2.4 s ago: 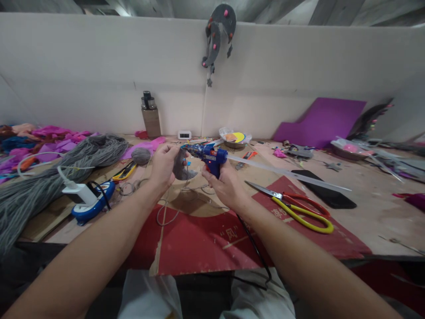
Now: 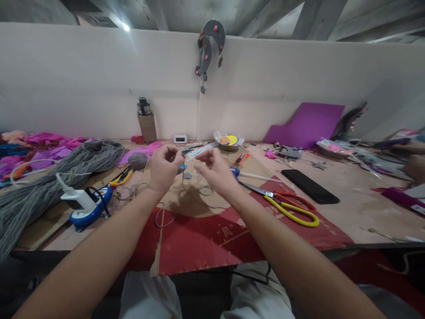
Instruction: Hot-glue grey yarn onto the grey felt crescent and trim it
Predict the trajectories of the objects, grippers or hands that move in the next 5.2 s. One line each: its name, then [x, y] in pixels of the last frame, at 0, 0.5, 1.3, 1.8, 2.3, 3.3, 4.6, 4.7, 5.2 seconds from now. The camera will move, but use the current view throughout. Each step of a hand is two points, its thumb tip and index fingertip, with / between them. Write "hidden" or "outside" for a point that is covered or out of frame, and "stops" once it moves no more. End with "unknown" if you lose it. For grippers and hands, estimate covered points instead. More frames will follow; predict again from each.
grey yarn-wrapped felt crescent: [179, 161] [181, 171] [184, 174] [185, 173] [185, 174] [186, 169] [200, 150] stops
grey yarn strand: [182, 191] [198, 187] [202, 189] [202, 189] [203, 189] [205, 186] [203, 191] stops
left hand: [181, 153]/[180, 154] [181, 148]/[179, 151] [187, 150]/[185, 154] [188, 149]/[187, 153] [190, 151]/[188, 154] [197, 157]/[190, 151] [192, 153]/[195, 157] stops
right hand: [197, 163]/[203, 158] [190, 155]/[192, 157] [194, 152]/[193, 158] [195, 153]/[196, 158] [194, 153]/[195, 158] [200, 149]/[202, 154] [195, 157]/[192, 157] stops

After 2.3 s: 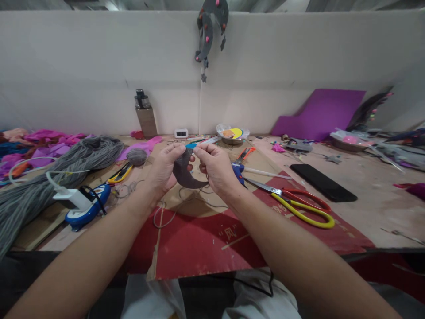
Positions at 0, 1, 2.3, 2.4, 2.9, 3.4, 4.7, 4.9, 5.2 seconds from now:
blue hot glue gun: [238, 169] [238, 169] [238, 169] [238, 169] [238, 169] [238, 169] [238, 169] [227, 167] [230, 167]
grey yarn-wrapped felt crescent: [183, 172] [184, 166] [198, 144] [198, 144] [197, 143] [200, 151] [176, 141] [178, 142] [185, 140]
grey yarn strand: [203, 188] [204, 184] [203, 190] [203, 190] [202, 189] [203, 187] [178, 196] [179, 193] [180, 191]
left hand: [188, 146]/[186, 149] [195, 153]/[189, 146] [190, 148]/[194, 153] [190, 148]/[194, 152] [190, 146]/[193, 151] [193, 150]/[192, 152] [161, 140]/[159, 142] [163, 140]/[160, 143] [168, 140]/[166, 141]
right hand: [192, 148]/[194, 154] [199, 143]/[201, 148] [193, 153]/[191, 152] [193, 153]/[190, 152] [194, 152]/[191, 149] [196, 151]/[195, 152] [195, 194]/[195, 205] [223, 167]/[226, 176] [233, 177]/[232, 174]

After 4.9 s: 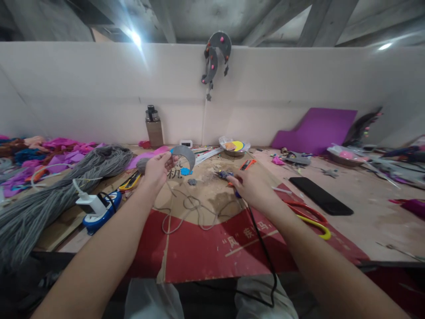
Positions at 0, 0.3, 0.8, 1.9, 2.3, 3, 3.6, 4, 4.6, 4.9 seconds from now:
blue hot glue gun: [232, 179] [234, 178] [256, 164] [239, 170] [239, 170] [240, 168] [237, 156] [228, 165] [223, 170] [223, 170]
grey yarn-wrapped felt crescent: [187, 153] [193, 152] [201, 171] [213, 176] [211, 180] stops
grey yarn strand: [186, 201] [188, 199] [193, 201] [196, 202] stops
left hand: [173, 152]/[171, 154] [178, 152]/[176, 153] [184, 167]/[185, 167] [196, 176]/[196, 176] [194, 178]/[194, 178] [195, 178]/[194, 178] [196, 176]/[195, 176] stops
right hand: [227, 178]/[230, 186] [236, 187]/[235, 185] [243, 172]/[248, 172] [215, 181]/[219, 178] [222, 176]/[223, 176] [239, 175]/[239, 174] [231, 168]/[232, 163] [225, 175]/[221, 165] [220, 180]/[216, 168] [220, 181]/[216, 168]

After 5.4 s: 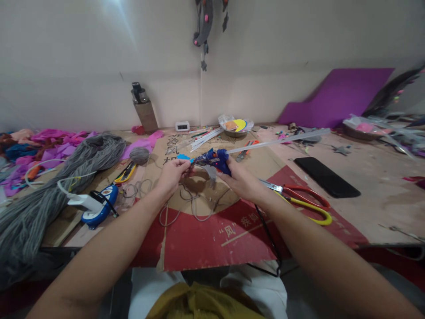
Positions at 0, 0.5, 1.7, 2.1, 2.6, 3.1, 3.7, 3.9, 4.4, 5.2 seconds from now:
blue hot glue gun: [218, 159] [220, 157] [223, 155] [222, 155] [221, 157] [223, 155] [230, 149] [238, 148] [236, 150] [236, 161]
grey yarn-wrapped felt crescent: [209, 169] [209, 168] [209, 167] [208, 167] [209, 168] [209, 168] [209, 165] [206, 163] [205, 162] [192, 155]
left hand: [192, 161]/[191, 164] [194, 161]/[191, 163] [195, 162]/[192, 164] [192, 161]/[191, 163] [192, 160]/[191, 163] [192, 161]/[191, 163] [193, 161]/[192, 162] [191, 159]/[191, 161] [188, 158]/[189, 159] [187, 154]/[184, 158]
right hand: [217, 171]/[212, 157] [219, 170]/[215, 157] [219, 166]/[215, 150] [218, 169]/[215, 157] [218, 170]/[215, 158] [219, 168]/[215, 156] [223, 162]/[224, 156] [231, 158]/[235, 156] [232, 157]/[234, 159] [184, 168]/[189, 163]

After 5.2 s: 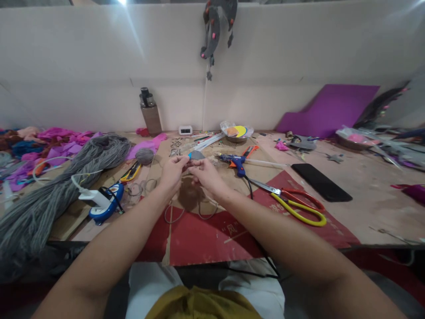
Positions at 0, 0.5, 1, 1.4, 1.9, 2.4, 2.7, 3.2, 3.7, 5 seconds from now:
grey yarn-wrapped felt crescent: [197, 156] [203, 158] [205, 163] [207, 163] [209, 166] [210, 167] [210, 167] [209, 166] [205, 161] [203, 159]
grey yarn strand: [199, 193] [202, 193] [203, 191] [204, 190] [210, 185] [211, 184] stops
left hand: [192, 155]/[189, 159] [197, 158]/[196, 162] [200, 158]/[195, 162] [200, 160]/[196, 162] [202, 159]/[195, 161] [199, 158]/[196, 159] [199, 158]/[196, 159] [201, 160]/[197, 159] [200, 157]/[196, 157] [199, 158]/[197, 154]
right hand: [189, 168]/[194, 164] [200, 157]/[199, 160] [203, 154]/[204, 161] [205, 154]/[205, 158] [205, 154]/[207, 157] [205, 154]/[208, 157] [205, 153]/[208, 157] [205, 152]/[209, 156] [204, 152]/[207, 156] [204, 152]/[205, 158]

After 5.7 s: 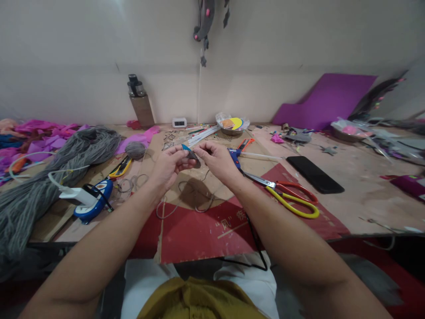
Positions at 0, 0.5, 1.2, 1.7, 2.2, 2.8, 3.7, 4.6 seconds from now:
grey yarn strand: [205, 177] [205, 177] [204, 177] [210, 180] [200, 174] [202, 174] [202, 173] [194, 177]

